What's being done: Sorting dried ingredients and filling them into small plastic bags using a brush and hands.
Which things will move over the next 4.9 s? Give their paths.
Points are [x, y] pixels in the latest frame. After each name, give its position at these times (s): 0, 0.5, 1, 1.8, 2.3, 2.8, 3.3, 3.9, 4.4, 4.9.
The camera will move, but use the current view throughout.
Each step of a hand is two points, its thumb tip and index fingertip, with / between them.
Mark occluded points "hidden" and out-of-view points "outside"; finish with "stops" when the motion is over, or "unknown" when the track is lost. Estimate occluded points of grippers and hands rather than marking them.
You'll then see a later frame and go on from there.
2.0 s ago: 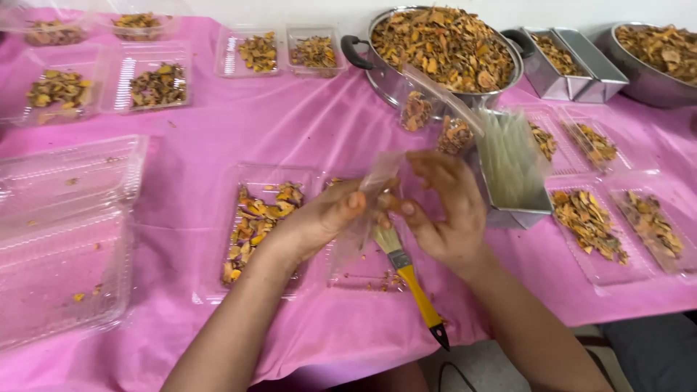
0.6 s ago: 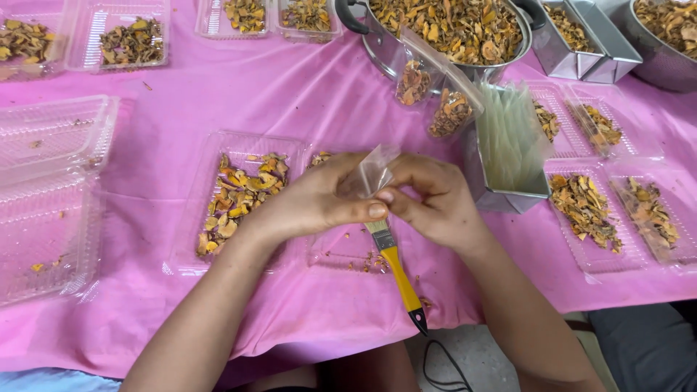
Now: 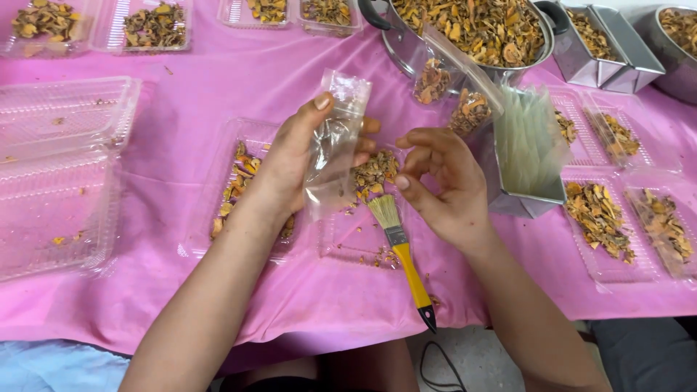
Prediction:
small clear plastic bag: [335, 144] [386, 189] [359, 141] [342, 114] [342, 116] [321, 120] [317, 136] [324, 154] [337, 162] [356, 172]
yellow-handled paintbrush: [405, 258] [405, 258] [405, 258] [421, 218] [622, 120] [591, 154] [554, 193] stops
bunch of small dried orange-brown pieces: [374, 174] [374, 174] [374, 174] [374, 174] [374, 174] [374, 174] [328, 179] [335, 177] [346, 182] [365, 181]
left hand: [332, 97]/[362, 114] [396, 226]/[408, 176] [376, 169]/[379, 139] [359, 139]/[352, 99] [361, 144]/[329, 87] [338, 148]/[328, 101] [330, 166]/[323, 116] [320, 187]/[320, 129] [338, 193]/[335, 137] [359, 205]/[354, 141]
right hand: [397, 176]/[409, 139] [382, 232]/[366, 204] [408, 189]/[406, 156] [409, 219]/[386, 198] [630, 119]/[628, 99] [567, 106]/[565, 94] [332, 197]/[336, 152] [354, 155]/[338, 137] [355, 166]/[339, 144] [371, 134]/[367, 124]

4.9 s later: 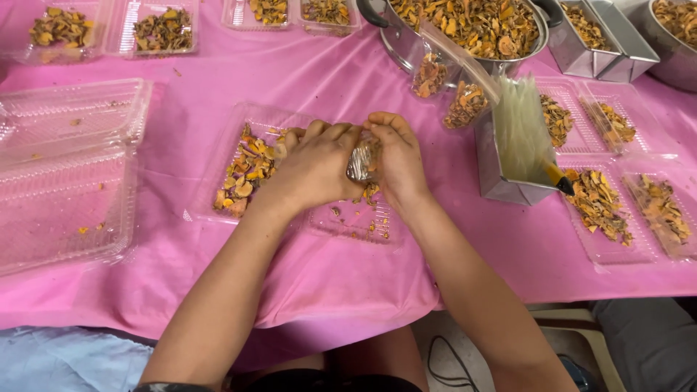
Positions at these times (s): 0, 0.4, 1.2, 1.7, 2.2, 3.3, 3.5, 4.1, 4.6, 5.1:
small clear plastic bag: [360, 161] [357, 149] [377, 161] [366, 136] [329, 148] [294, 131] [294, 132] [348, 162] [365, 144] [364, 144]
bunch of small dried orange-brown pieces: [369, 161] [358, 154] [370, 165] [350, 140] [303, 152] [279, 143] [269, 149] hidden hidden hidden
left hand: [364, 192]/[357, 132] [366, 178]/[344, 124] [386, 194]/[380, 138] [380, 159]/[390, 127] [337, 123]/[368, 121] [302, 104]/[335, 107] [304, 114]/[334, 104] [352, 188]/[346, 140] [367, 175]/[354, 119] [370, 178]/[359, 120]
right hand: [374, 125]/[370, 116] [384, 113]/[364, 102] [429, 94]/[388, 75] [467, 96]/[408, 62] [372, 137]/[370, 94] [329, 197]/[338, 144] [331, 182]/[334, 147] [363, 137]/[358, 120] [391, 119]/[381, 117] [390, 119]/[370, 110]

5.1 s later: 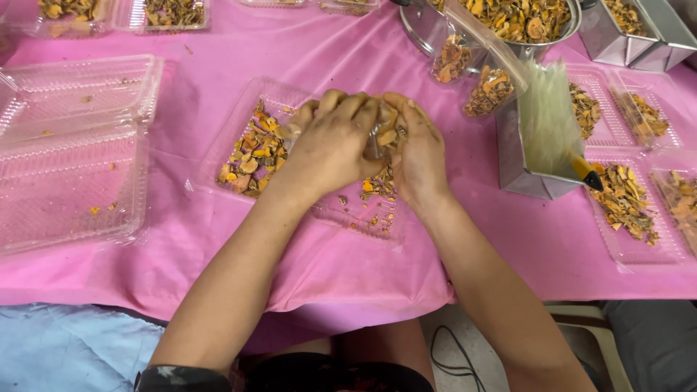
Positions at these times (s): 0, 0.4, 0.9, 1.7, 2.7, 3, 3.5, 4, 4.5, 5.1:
small clear plastic bag: [380, 131] [386, 140] [394, 144] [369, 96] [358, 159] [395, 138] [447, 150] [420, 142] [392, 146] [387, 128]
bunch of small dried orange-brown pieces: hidden hidden hidden [369, 96] [362, 156] [395, 140] [447, 153] [416, 151] [379, 175] [339, 144]
left hand: [385, 167]/[376, 105] [390, 175]/[381, 115] [395, 175]/[399, 113] [380, 114]/[391, 78] [379, 109]/[399, 134] [382, 175]/[404, 121] [395, 209]/[428, 198] [418, 178]/[429, 157] [410, 158]/[426, 139] [399, 157]/[399, 155]
right hand: [408, 105]/[387, 94] [438, 84]/[404, 72] [433, 80]/[404, 63] [430, 85]/[414, 63] [388, 115]/[380, 128] [453, 83]/[449, 128] [496, 66]/[496, 128] [483, 94]/[455, 143] [502, 106]/[423, 98] [410, 146]/[378, 138]

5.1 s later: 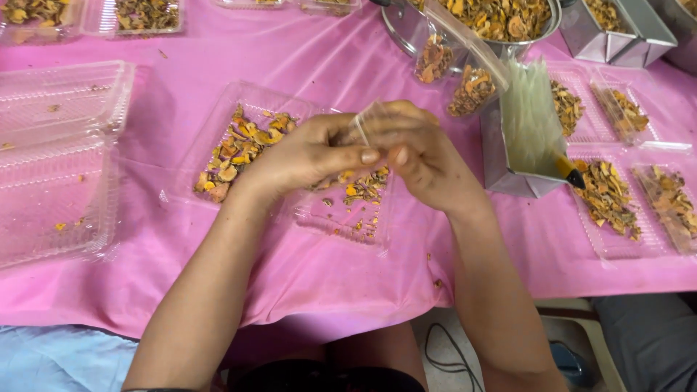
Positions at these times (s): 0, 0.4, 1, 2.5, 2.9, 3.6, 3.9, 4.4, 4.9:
small clear plastic bag: [365, 133] [290, 115] [330, 124] [351, 127] [375, 135] [295, 189] [286, 268] [286, 292] [284, 270]
bunch of small dried orange-brown pieces: [317, 149] [288, 128] hidden hidden hidden [296, 203] [282, 279] [285, 300] [284, 283]
left hand: [378, 162]/[379, 160] [294, 79]/[308, 97] [341, 166]/[322, 103] [362, 165]/[342, 93] [396, 181]/[377, 101] [273, 175]/[322, 143] [273, 241]/[326, 212] [290, 266]/[323, 233] [260, 259]/[302, 210]
right hand: [386, 152]/[356, 143] [370, 197]/[351, 133] [377, 169]/[344, 165] [386, 122]/[377, 87] [406, 106]/[404, 91] [374, 120]/[368, 106] [358, 225]/[296, 199] [334, 272]/[297, 261] [323, 168]/[320, 137]

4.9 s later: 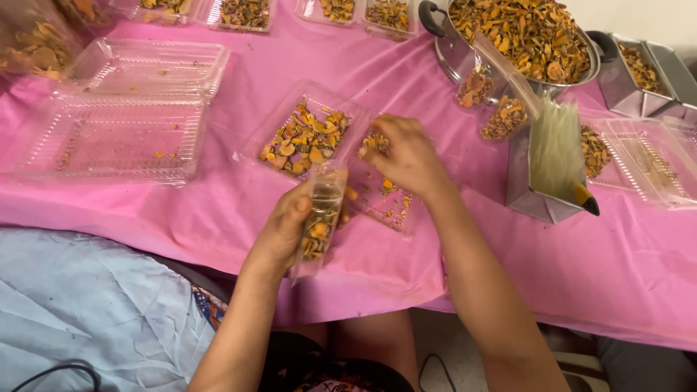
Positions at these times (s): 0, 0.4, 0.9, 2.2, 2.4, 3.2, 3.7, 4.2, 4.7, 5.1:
small clear plastic bag: [319, 221] [322, 217] [319, 220] [404, 121] [402, 123] [419, 128] [420, 119] [372, 132] [365, 113] [332, 120]
bunch of small dried orange-brown pieces: [317, 232] [320, 227] [316, 229] hidden hidden hidden [413, 126] [366, 138] [357, 123] [322, 128]
left hand: [306, 202]/[342, 179] [323, 193]/[345, 171] [299, 203]/[353, 186] [411, 149]/[397, 97] [408, 152]/[397, 96] [421, 164]/[412, 97] [434, 145]/[437, 100] [383, 104]/[412, 122] [363, 81]/[410, 96] [329, 96]/[374, 109]
right hand: [364, 153]/[366, 127] [392, 165]/[380, 146] [389, 190]/[366, 170] [426, 110]/[424, 102] [421, 119]/[427, 103] [449, 105]/[451, 86] [488, 25]/[462, 8] [435, 73]/[393, 108] [430, 32]/[395, 73] [371, 98]/[349, 121]

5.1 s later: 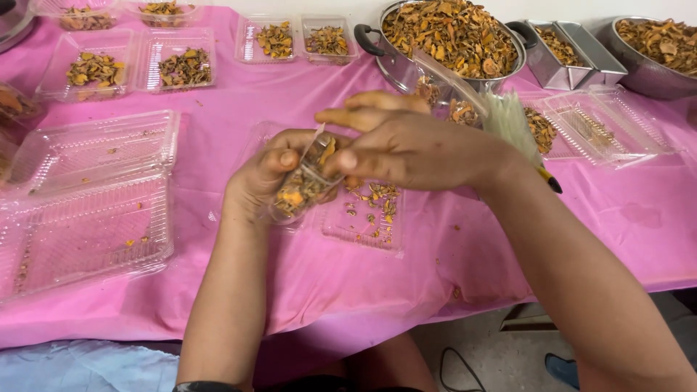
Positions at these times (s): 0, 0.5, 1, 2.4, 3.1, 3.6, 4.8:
small clear plastic bag: [306, 180] [290, 183] [284, 180] [302, 173] [335, 139] [349, 142] [344, 143]
bunch of small dried orange-brown pieces: [298, 191] [283, 197] [277, 191] [299, 183] [333, 152] [345, 150] [339, 149]
left hand: [298, 159]/[342, 155] [289, 164]/[336, 155] [265, 159]/[329, 145] [287, 132]/[341, 128] [365, 134]/[344, 117] [381, 150]/[350, 115] [375, 150]/[340, 114]
right hand: [343, 160]/[322, 176] [306, 190]/[302, 198] [322, 146]/[317, 160] [331, 158]/[325, 148] [390, 213]/[377, 177] [395, 220]/[381, 201] [362, 187]/[351, 181]

